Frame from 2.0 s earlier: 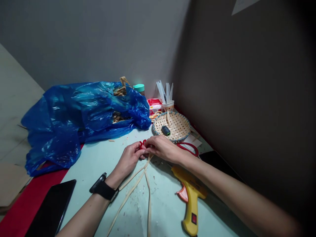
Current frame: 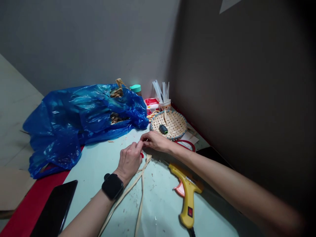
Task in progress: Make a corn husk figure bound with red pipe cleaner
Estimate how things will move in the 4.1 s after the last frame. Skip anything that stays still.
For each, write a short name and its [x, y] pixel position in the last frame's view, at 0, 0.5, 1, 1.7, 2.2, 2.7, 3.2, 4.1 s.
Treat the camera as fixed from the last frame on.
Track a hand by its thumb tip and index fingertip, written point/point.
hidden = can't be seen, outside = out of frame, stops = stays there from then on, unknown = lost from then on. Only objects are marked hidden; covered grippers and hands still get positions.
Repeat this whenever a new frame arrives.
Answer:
red pipe cleaner: [142, 154] [142, 143] [141, 144] [142, 145] [141, 134] [138, 134] [143, 146] [140, 154]
left hand: [138, 149]/[141, 147] [138, 153]/[141, 153] [139, 153]/[142, 157] [140, 153]/[140, 159] [140, 136]/[139, 141] [137, 127]/[133, 135] [137, 141]/[132, 149] [139, 134]/[133, 147]
right hand: [143, 144]/[141, 145] [147, 147]/[146, 146] [144, 147]/[145, 146] [147, 145]/[146, 145] [147, 132]/[144, 134] [144, 131]/[141, 130] [156, 146]/[149, 144] [153, 167]/[148, 168]

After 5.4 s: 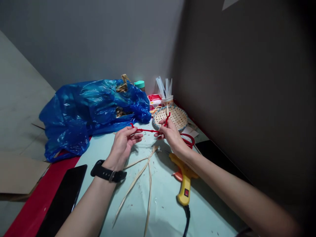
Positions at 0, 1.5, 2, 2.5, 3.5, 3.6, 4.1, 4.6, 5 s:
red pipe cleaner: [150, 131] [133, 148] [137, 153] [139, 151] [139, 154] [138, 153] [140, 146] [138, 157] [140, 157]
left hand: [138, 129]/[135, 129] [144, 131]/[143, 134] [140, 136]/[142, 138] [142, 135]/[144, 138] [144, 137]/[146, 137] [145, 135]/[146, 136] [145, 128]/[143, 131] [148, 135]/[148, 136] [147, 135]/[146, 136]
right hand: [159, 129]/[160, 123] [149, 128]/[148, 130] [150, 134]/[149, 135] [148, 135]/[149, 136] [148, 136]/[148, 137] [147, 136]/[148, 137] [149, 133]/[148, 132] [146, 133]/[146, 135] [148, 133]/[144, 136]

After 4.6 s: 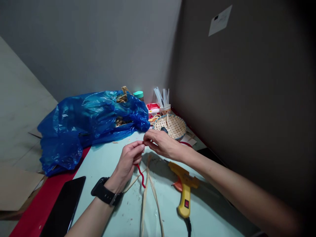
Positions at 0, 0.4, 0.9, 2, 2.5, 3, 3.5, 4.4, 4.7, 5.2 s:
red pipe cleaner: [138, 167] [140, 167] [140, 169] [144, 172] [147, 172] [148, 179] [142, 183] [150, 178] [151, 177] [149, 175]
left hand: [147, 145]/[147, 145] [147, 145]/[145, 146] [146, 146]/[145, 149] [152, 150]/[153, 151] [152, 152]/[154, 155] [153, 154]/[148, 147] [151, 157]/[150, 153] [152, 154]/[147, 154] [151, 153]/[147, 155] [155, 155]/[151, 157]
right hand: [145, 143]/[145, 145] [147, 143]/[144, 145] [144, 143]/[144, 145] [151, 145]/[151, 148] [151, 145]/[152, 151] [150, 148]/[151, 152] [152, 152]/[153, 157] [154, 156]/[151, 158] [151, 156]/[150, 156] [155, 160]/[154, 159]

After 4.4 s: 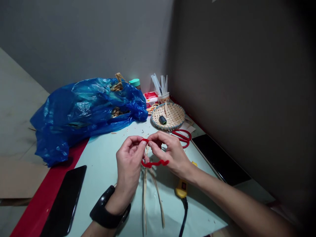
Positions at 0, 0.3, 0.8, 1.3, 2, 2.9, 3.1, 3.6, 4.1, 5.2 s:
red pipe cleaner: [147, 164] [148, 163] [146, 161] [148, 163] [150, 159] [142, 144] [142, 138] [145, 133] [145, 133] [144, 131]
left hand: [148, 141]/[143, 141] [148, 140]/[144, 143] [152, 142]/[148, 144] [154, 143]/[151, 143] [152, 144]/[149, 145] [145, 135]/[143, 137] [144, 129]/[142, 130] [144, 131]/[143, 128] [143, 133]/[145, 131] [141, 135]/[143, 133]
right hand: [151, 143]/[148, 145] [148, 143]/[147, 144] [152, 147]/[151, 146] [155, 148]/[153, 145] [149, 142]/[151, 147] [149, 137]/[148, 140] [146, 131]/[146, 132] [145, 133]/[145, 133] stops

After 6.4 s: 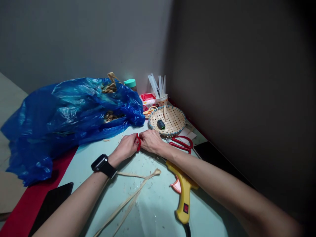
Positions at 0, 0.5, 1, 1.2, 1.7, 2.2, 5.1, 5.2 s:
red pipe cleaner: [139, 143] [143, 148] [143, 144] [143, 143] [139, 142] [139, 142] [140, 147] [137, 149]
left hand: [135, 143]/[138, 145] [136, 146]/[138, 148] [136, 145]/[138, 149] [136, 145]/[138, 148] [137, 145]/[136, 146] [140, 148]/[136, 148] [140, 150]/[140, 154] [140, 152]/[140, 155]
right hand: [139, 139]/[143, 141] [140, 142]/[143, 141] [140, 142]/[139, 141] [139, 142]/[138, 141] [135, 144]/[137, 140] [138, 144]/[138, 141] [148, 147]/[142, 138] [140, 157]/[136, 149]

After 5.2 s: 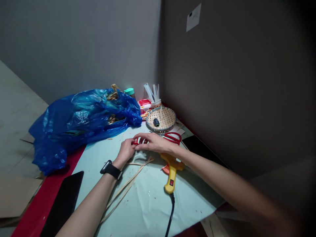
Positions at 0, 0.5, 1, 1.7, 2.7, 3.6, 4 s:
red pipe cleaner: [135, 142] [142, 146] [144, 146] [142, 145] [139, 145] stops
knotted bundle of corn husk strips: [135, 176] [135, 176] [134, 188] [133, 171] [132, 182] [126, 185] [125, 188]
left hand: [138, 146]/[137, 148] [141, 148]/[139, 152] [144, 160]/[143, 163] [144, 144]/[143, 151] [142, 150]/[145, 156] [138, 151]/[140, 154] [137, 150]/[139, 154]
right hand: [137, 146]/[134, 141] [150, 154]/[149, 156] [154, 153]/[151, 154] [151, 149]/[150, 154] [140, 146]/[139, 148] [141, 149]/[141, 152] [141, 149]/[142, 150]

